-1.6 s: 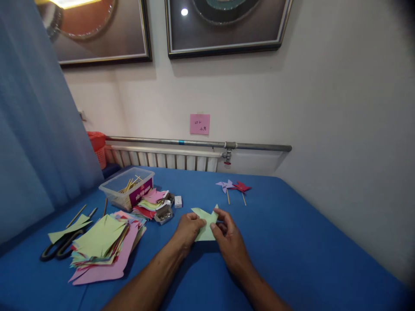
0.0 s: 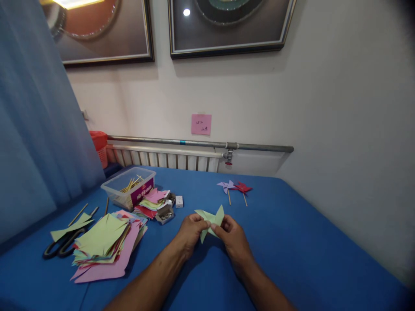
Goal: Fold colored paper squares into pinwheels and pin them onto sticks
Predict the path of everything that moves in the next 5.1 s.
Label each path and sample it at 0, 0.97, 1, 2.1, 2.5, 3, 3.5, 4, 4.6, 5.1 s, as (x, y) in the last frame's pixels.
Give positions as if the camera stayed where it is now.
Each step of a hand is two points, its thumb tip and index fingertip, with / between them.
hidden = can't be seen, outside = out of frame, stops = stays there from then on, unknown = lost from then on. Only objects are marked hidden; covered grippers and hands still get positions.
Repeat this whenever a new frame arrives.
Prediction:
right hand: (210, 221)/(213, 217) (213, 221)/(212, 222) (213, 221)/(212, 222) (213, 221)/(212, 221) (213, 222)/(211, 223) stops

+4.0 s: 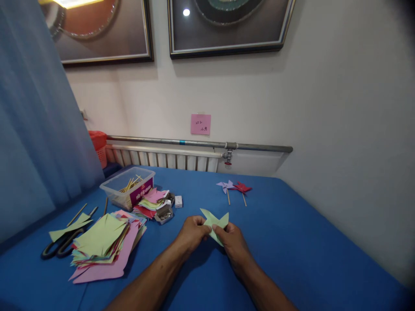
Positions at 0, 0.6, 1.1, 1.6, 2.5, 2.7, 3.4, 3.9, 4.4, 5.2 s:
left hand: (211, 228)/(207, 230) (211, 227)/(206, 227) (210, 225)/(207, 227) (212, 225)/(208, 226) (170, 210)/(171, 213) (161, 214)/(163, 214) (163, 213)/(162, 215) (162, 214)/(162, 217) (165, 216)/(164, 219) (168, 215)/(170, 218)

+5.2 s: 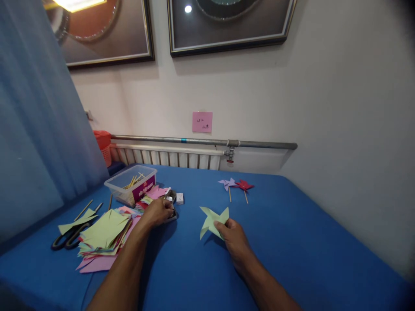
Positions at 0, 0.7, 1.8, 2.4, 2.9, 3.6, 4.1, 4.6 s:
small metal thumbtack: hidden (193, 228) (199, 217) hidden hidden (211, 222) (211, 222) hidden
left hand: (169, 212)/(172, 214) (186, 229)/(192, 233) (199, 218)/(201, 219) (207, 219)/(212, 226) (208, 219)/(213, 223) (208, 220)/(209, 223) (208, 220)/(209, 224) (209, 218)/(206, 218)

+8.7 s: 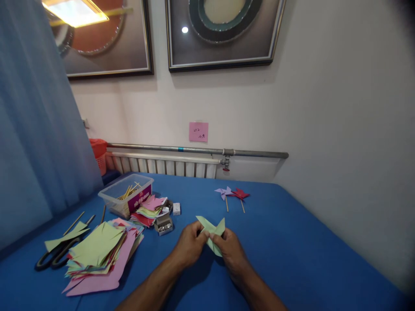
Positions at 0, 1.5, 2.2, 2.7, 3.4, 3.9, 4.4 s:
left hand: (209, 231)/(207, 236) (209, 229)/(210, 229) (210, 226)/(210, 227) (206, 223)/(203, 226) (207, 224)/(205, 227) (210, 231)/(205, 229) (209, 231)/(203, 230)
right hand: (206, 231)/(205, 229) (215, 223)/(209, 221) (208, 227)/(209, 226) (210, 225)/(209, 227) (210, 227)/(211, 225) (205, 231)/(208, 230) (205, 231)/(206, 229)

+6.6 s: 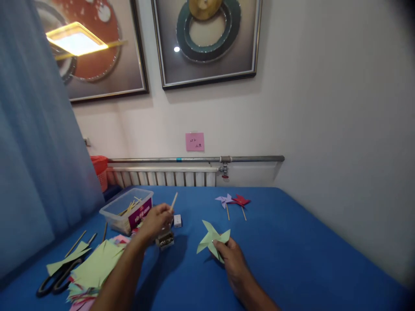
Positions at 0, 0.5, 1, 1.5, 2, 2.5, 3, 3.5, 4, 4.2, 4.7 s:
thin wooden stick: (172, 205) (192, 225) (194, 232) (202, 242) stops
left hand: (171, 209)/(170, 214) (189, 232)/(191, 234) (189, 240)/(192, 240) (200, 243)/(201, 247) (201, 245)/(201, 247) (202, 244)/(201, 246) (203, 246)/(203, 249) (203, 246)/(203, 249) (206, 245)/(203, 248) (205, 246)/(203, 249) (203, 246)/(203, 249)

